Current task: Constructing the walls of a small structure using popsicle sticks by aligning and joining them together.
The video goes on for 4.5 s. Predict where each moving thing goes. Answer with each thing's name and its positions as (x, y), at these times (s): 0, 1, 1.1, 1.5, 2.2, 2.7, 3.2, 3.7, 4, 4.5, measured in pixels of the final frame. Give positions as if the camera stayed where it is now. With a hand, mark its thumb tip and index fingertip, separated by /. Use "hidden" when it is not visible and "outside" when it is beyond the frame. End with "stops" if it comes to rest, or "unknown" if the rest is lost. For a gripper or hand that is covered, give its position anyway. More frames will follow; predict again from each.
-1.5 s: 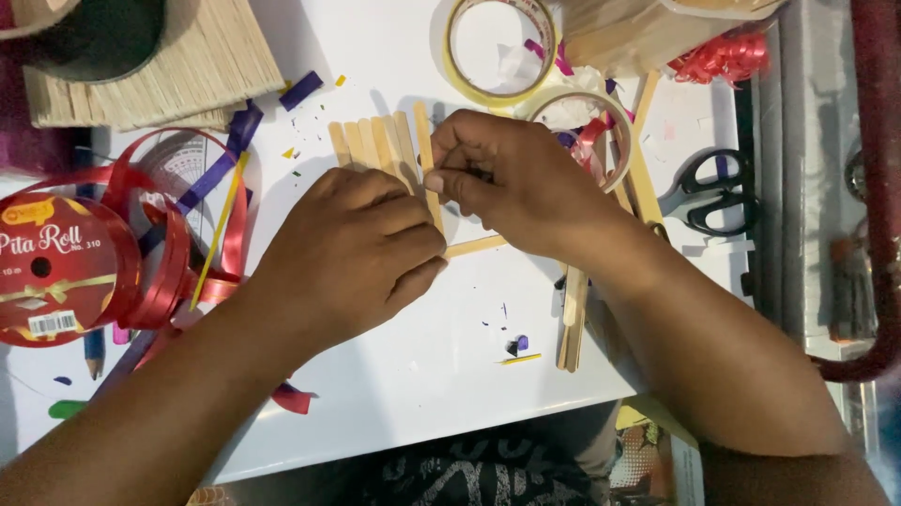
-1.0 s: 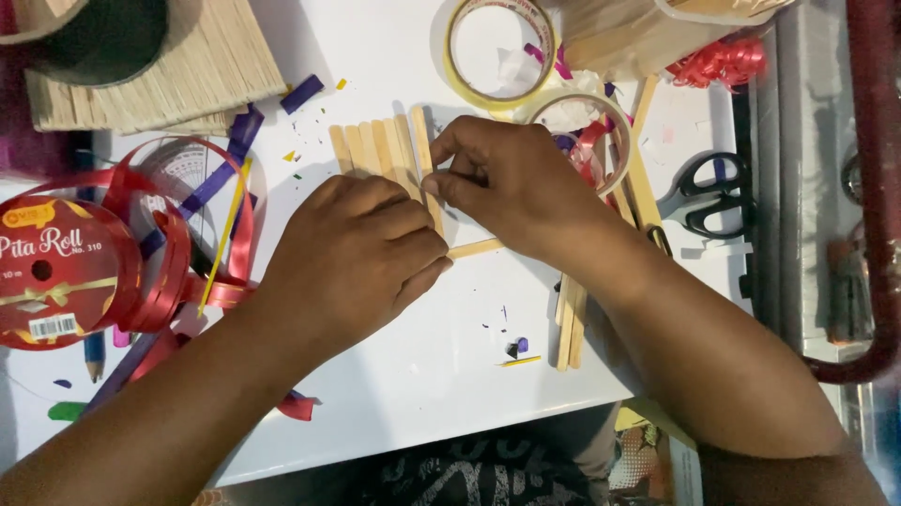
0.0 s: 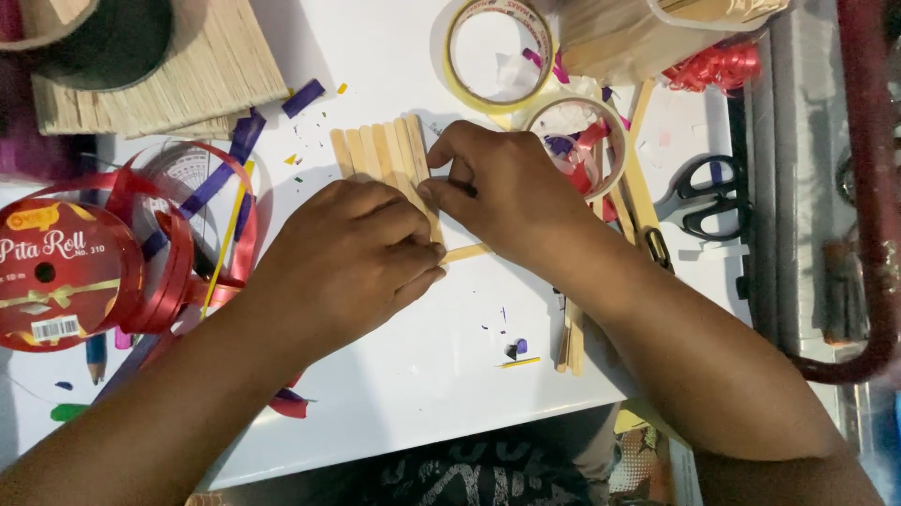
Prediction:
wooden popsicle stick: (425, 186) (424, 186) (424, 186) (424, 187) (422, 187) (422, 187) (423, 186) (423, 188) (427, 189) (404, 171)
left hand: (439, 264)/(425, 260) (438, 268)/(437, 253) (434, 269)/(438, 251) (419, 259)/(417, 254) (425, 275)/(432, 242) (398, 284)/(429, 251) (394, 272)/(433, 257) (395, 278)/(428, 258) (415, 273)/(433, 249) (441, 261)/(442, 219)
right hand: (430, 189)/(438, 175) (433, 187)/(432, 170) (433, 188)/(431, 169) (449, 205)/(433, 166) (469, 219)/(429, 192) (454, 257)/(428, 194) (449, 251)/(442, 231) (452, 251)/(443, 226) (544, 205)/(559, 194) (566, 255)/(633, 259)

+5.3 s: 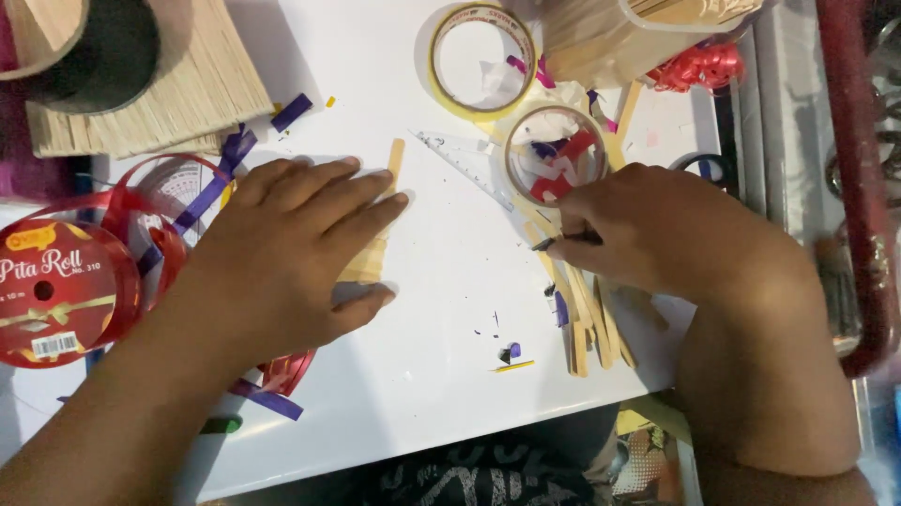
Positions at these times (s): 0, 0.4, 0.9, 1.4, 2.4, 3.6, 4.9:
panel of joined popsicle sticks: (317, 232) (302, 218) (352, 235) (345, 241) (352, 235) (354, 218) (360, 216)
wooden popsicle stick: hidden hidden hidden hidden (397, 231) hidden (400, 209)
wooden popsicle stick: hidden hidden (548, 223) (490, 218) (455, 212) (402, 190) (434, 191)
left hand: (387, 291)/(400, 201) (376, 264)/(360, 174) (413, 310)/(404, 233) (405, 300)/(411, 254) (392, 316)/(400, 204) (426, 270)/(415, 204) (394, 286)/(394, 260)
right hand: (558, 252)/(610, 265) (569, 234)/(609, 260) (544, 159)/(555, 155) (488, 164)/(495, 156) (478, 157)/(487, 153) (429, 266)/(436, 271) (438, 158)/(438, 94)

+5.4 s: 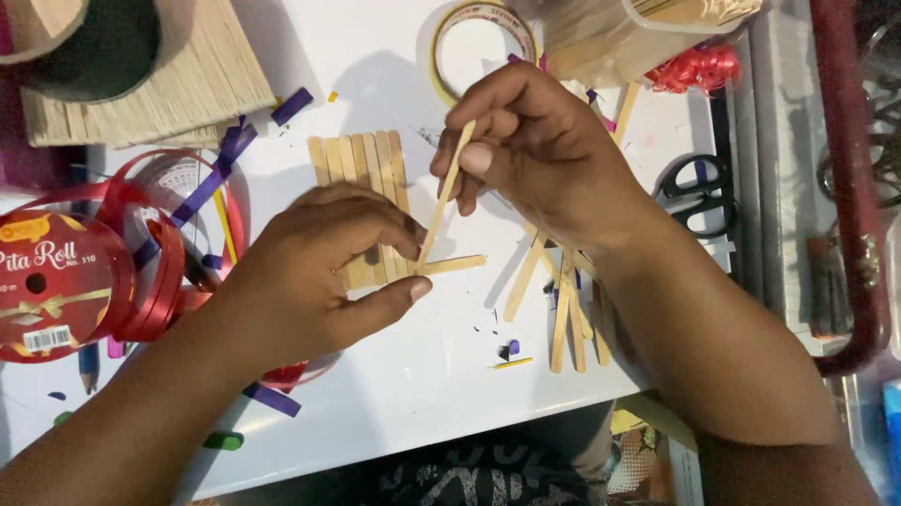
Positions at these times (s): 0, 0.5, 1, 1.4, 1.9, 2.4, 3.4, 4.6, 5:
wooden popsicle stick: (445, 195) (442, 185) (445, 179) (434, 168) (434, 175) (422, 192) (422, 196) stops
left hand: (424, 289)/(416, 260) (404, 272)/(411, 252) (416, 274)/(408, 246) (419, 260)/(404, 249) (405, 269)/(404, 258) (411, 276)/(402, 259) (412, 267)/(408, 273) stops
right hand: (465, 157)/(456, 128) (457, 149)/(446, 85) (460, 134)/(454, 87) (439, 161)/(442, 142) (437, 153)/(429, 90) (422, 173)/(409, 119) (423, 177)/(411, 123) (419, 171)/(402, 117) (429, 179)/(408, 139)

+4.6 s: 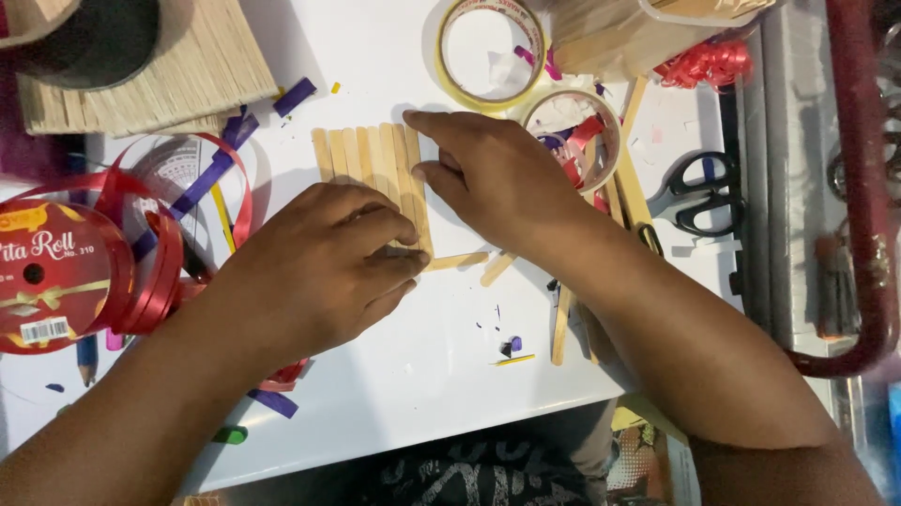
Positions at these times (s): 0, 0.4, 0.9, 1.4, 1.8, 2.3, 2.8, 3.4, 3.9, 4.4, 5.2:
wooden popsicle stick: (501, 263) (501, 263) hidden hidden hidden (521, 261) (485, 184) (443, 190) (439, 192) (434, 194) (432, 196)
left hand: (415, 262)/(416, 259) (412, 263)/(416, 258) (386, 275)/(424, 260) (393, 278)/(417, 261) (396, 281)/(425, 261) (396, 274)/(429, 264) (424, 253)/(416, 259) (422, 263)/(420, 263) (414, 265)/(432, 262) stops
right hand: (424, 165)/(407, 110) (434, 174)/(413, 133) (473, 265)/(430, 266) (484, 259)/(462, 274) (479, 270)/(440, 274) (529, 261)/(535, 261) (476, 165)/(474, 85) (439, 154)/(431, 117) (431, 161)/(428, 122) (443, 153)/(422, 109) (438, 153)/(419, 112)

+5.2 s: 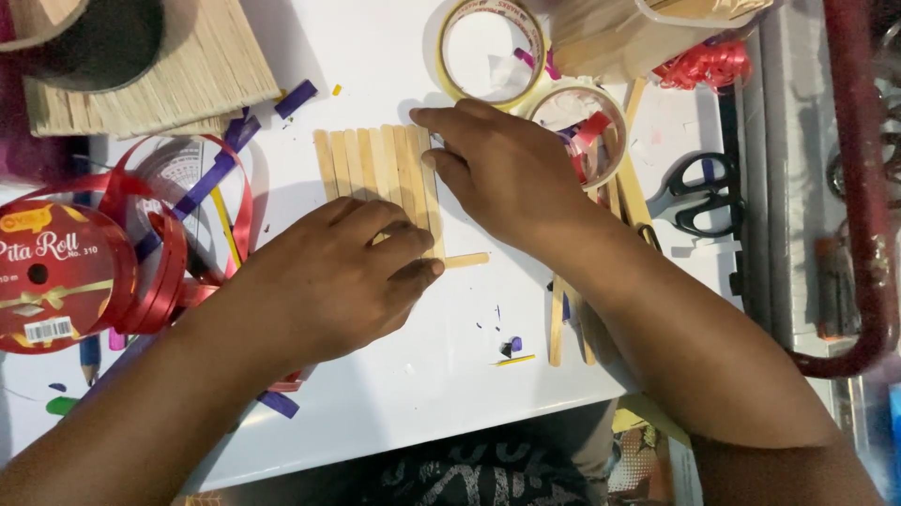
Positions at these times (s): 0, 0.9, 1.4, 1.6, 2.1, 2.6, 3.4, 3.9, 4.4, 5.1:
left hand: (415, 270)/(420, 262) (419, 281)/(427, 268) (423, 272)/(422, 269) (423, 281)/(427, 268) (421, 263)/(426, 260) (414, 273)/(425, 253) (349, 230)/(344, 206) (359, 229)/(368, 203) (366, 223)/(375, 199) (410, 248)/(397, 209)
right hand: (438, 153)/(420, 112) (492, 167)/(485, 172) (472, 182)/(449, 176) (469, 181)/(452, 177) (447, 199)/(430, 162) (455, 248)/(431, 189) (452, 252)/(439, 211) (450, 245)/(436, 217) (446, 252)/(414, 211) (439, 251)/(407, 224)

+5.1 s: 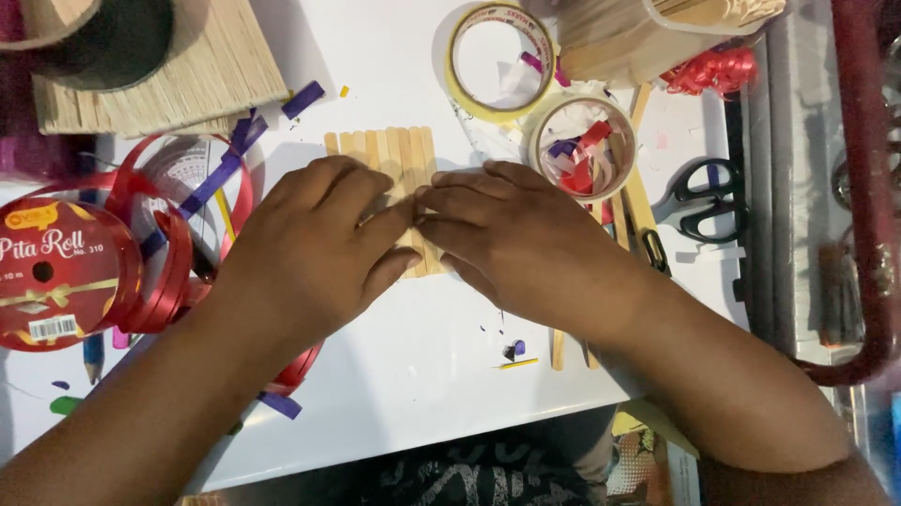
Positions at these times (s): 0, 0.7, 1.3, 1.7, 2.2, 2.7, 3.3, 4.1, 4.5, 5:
wooden popsicle stick: hidden hidden (559, 303) (579, 301) (468, 189) (459, 194) (456, 193) (450, 195) stops
left hand: (416, 249)/(403, 210) (421, 259)/(427, 215) (426, 256)/(431, 218) (438, 253)/(429, 221) (441, 255)/(434, 216) (441, 255)/(431, 215) (447, 248)/(431, 216) (448, 246)/(423, 221) stops
right hand: (445, 253)/(414, 225) (458, 249)/(431, 226) (553, 287)/(572, 282) (561, 265)/(581, 267) (465, 165)/(453, 110) (455, 168)/(439, 122) (452, 168)/(439, 124) (455, 173)/(444, 147) (454, 178)/(448, 160) (455, 176)/(446, 163)

